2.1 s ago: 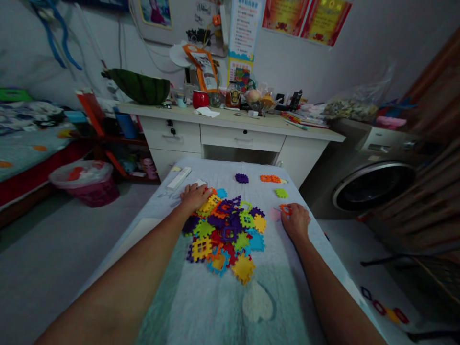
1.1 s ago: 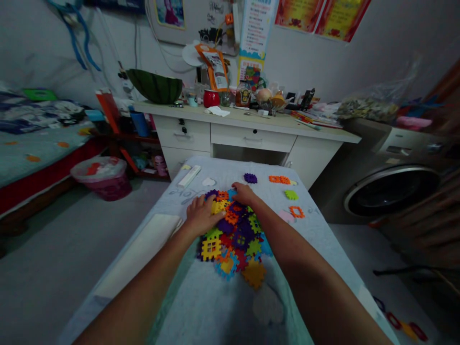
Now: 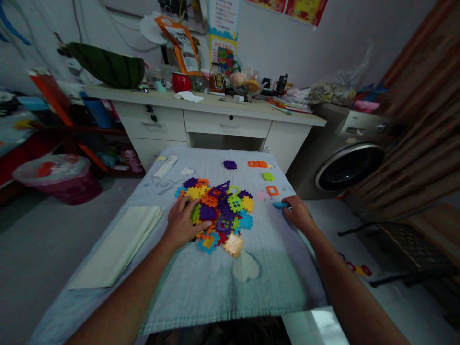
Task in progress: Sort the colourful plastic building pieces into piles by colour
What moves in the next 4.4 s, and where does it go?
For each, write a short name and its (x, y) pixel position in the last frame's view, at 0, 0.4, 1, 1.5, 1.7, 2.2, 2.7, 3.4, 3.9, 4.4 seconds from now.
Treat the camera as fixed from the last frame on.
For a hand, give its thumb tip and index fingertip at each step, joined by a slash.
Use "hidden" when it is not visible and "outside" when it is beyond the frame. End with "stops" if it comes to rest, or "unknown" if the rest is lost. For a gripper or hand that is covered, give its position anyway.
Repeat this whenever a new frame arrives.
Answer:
red window square piece: hidden hidden hidden (212, 216) (213, 212) (261, 206) (289, 224) stops
left hand: (208, 220)/(199, 201) (204, 215)/(198, 200) (198, 210)/(196, 200) (205, 219)/(198, 200) (206, 221)/(199, 200) unknown
right hand: (287, 208)/(282, 203) (280, 215)/(278, 203) (221, 228)/(220, 219) (210, 219)/(212, 215) (215, 213)/(214, 213) (268, 201)/(265, 203) (294, 234)/(288, 226) (284, 227)/(289, 218) (265, 217)/(267, 205) (253, 210)/(252, 198)

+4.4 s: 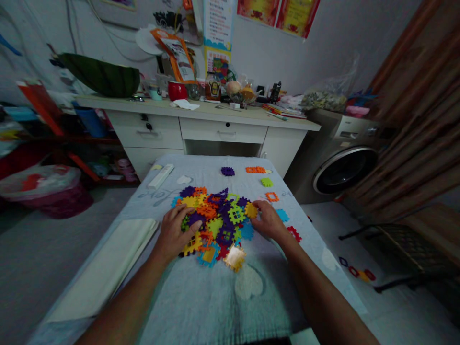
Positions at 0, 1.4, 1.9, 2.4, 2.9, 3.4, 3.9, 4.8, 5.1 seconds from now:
orange square frame piece: (272, 197) (272, 197) (272, 197) (271, 196) (262, 174) (253, 168) hidden hidden hidden
yellow square piece: (251, 210) (248, 212) (248, 212) (248, 213) (248, 213) (248, 213) (248, 212) (273, 196) (272, 197)
right hand: (253, 219)/(252, 206) (251, 221)/(248, 206) (249, 221)/(248, 206) (268, 200)/(274, 194) (261, 178)/(265, 175) (252, 168)/(255, 167) (250, 219)/(244, 200) (274, 204)/(269, 191) (276, 203)/(271, 193)

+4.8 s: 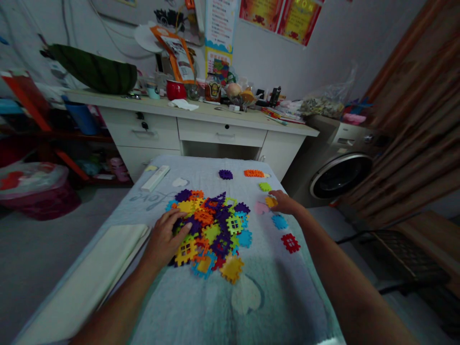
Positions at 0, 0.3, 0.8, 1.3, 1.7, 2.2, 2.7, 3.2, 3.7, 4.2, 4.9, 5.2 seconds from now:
purple square piece: (242, 208) (242, 208) (240, 209) (241, 193) (221, 181) (217, 175) stops
purple triangle piece: (221, 198) (221, 198) (221, 198) (221, 198) (221, 198) (221, 198) (220, 198) (224, 190) (230, 182) (231, 173) (227, 176) (227, 176)
right hand: (272, 209)/(268, 196) (274, 208)/(269, 198) (250, 216)/(239, 208) (246, 196)/(245, 194) (223, 181)/(227, 179) (222, 179)/(223, 174) (226, 200)/(223, 196) (231, 190)/(232, 188) (234, 185)/(237, 182) (231, 186)/(229, 180) (228, 193)/(224, 187) (230, 192)/(227, 186)

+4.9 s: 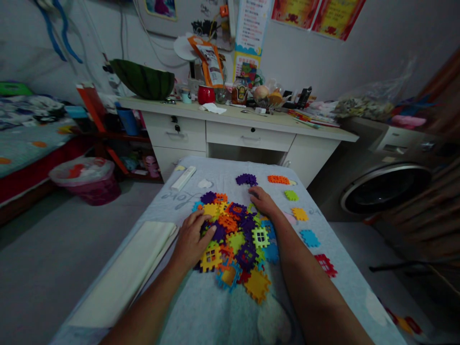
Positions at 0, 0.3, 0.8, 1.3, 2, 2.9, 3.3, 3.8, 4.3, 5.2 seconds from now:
purple openwork piece: (237, 209) (237, 209) (237, 209) (237, 209) (248, 191) (246, 183) hidden hidden hidden hidden
purple frame piece: hidden hidden hidden hidden hidden (238, 209) (243, 199) (249, 179) (249, 180) hidden
green arched frame piece: hidden hidden hidden hidden (254, 210) (254, 210) (254, 210) (254, 210) (254, 210) (261, 200)
right hand: (252, 198)/(248, 192) (254, 197)/(250, 191) (256, 198)/(251, 190) (242, 211)/(239, 204) (250, 191)/(253, 191) (243, 211)/(242, 209) (248, 198)/(248, 197) (256, 178)/(253, 176) (262, 196)/(259, 194) (270, 200)/(270, 199)

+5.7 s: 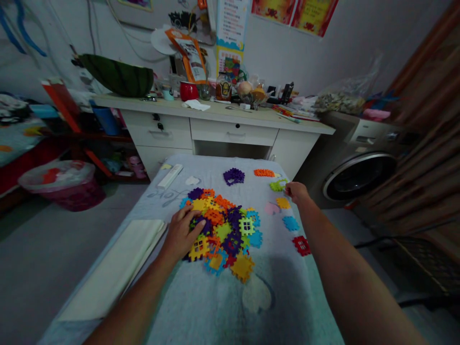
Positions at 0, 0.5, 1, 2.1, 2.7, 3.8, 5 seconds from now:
blue square piece: (254, 218) (254, 218) (257, 221) (297, 225) (296, 221) (292, 222) (292, 222)
right hand: (285, 186)/(289, 185) (285, 189)/(285, 187) (262, 218)/(254, 213) (306, 226)/(300, 219) (290, 223)/(295, 214) (297, 245)/(302, 233) (263, 222)/(255, 211)

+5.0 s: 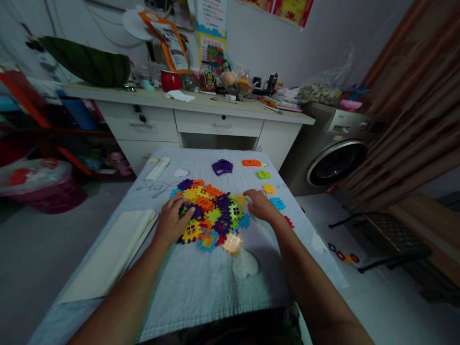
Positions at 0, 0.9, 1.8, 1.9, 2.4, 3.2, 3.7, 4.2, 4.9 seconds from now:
yellow openwork piece: (241, 201) (270, 188) stops
green window square piece: (236, 212) (236, 212) (236, 208) (237, 208) (251, 186) (257, 174) stops
purple solid square piece: hidden hidden hidden hidden (220, 200) (220, 200) (221, 201) (236, 189) (237, 163)
right hand: (250, 205)/(243, 196) (268, 186)/(275, 184) (237, 219)/(236, 201) (238, 216)/(237, 201) (256, 184)/(256, 185) (267, 175)/(264, 174) (227, 212)/(228, 201) (238, 189)/(241, 187) (236, 168)/(235, 167)

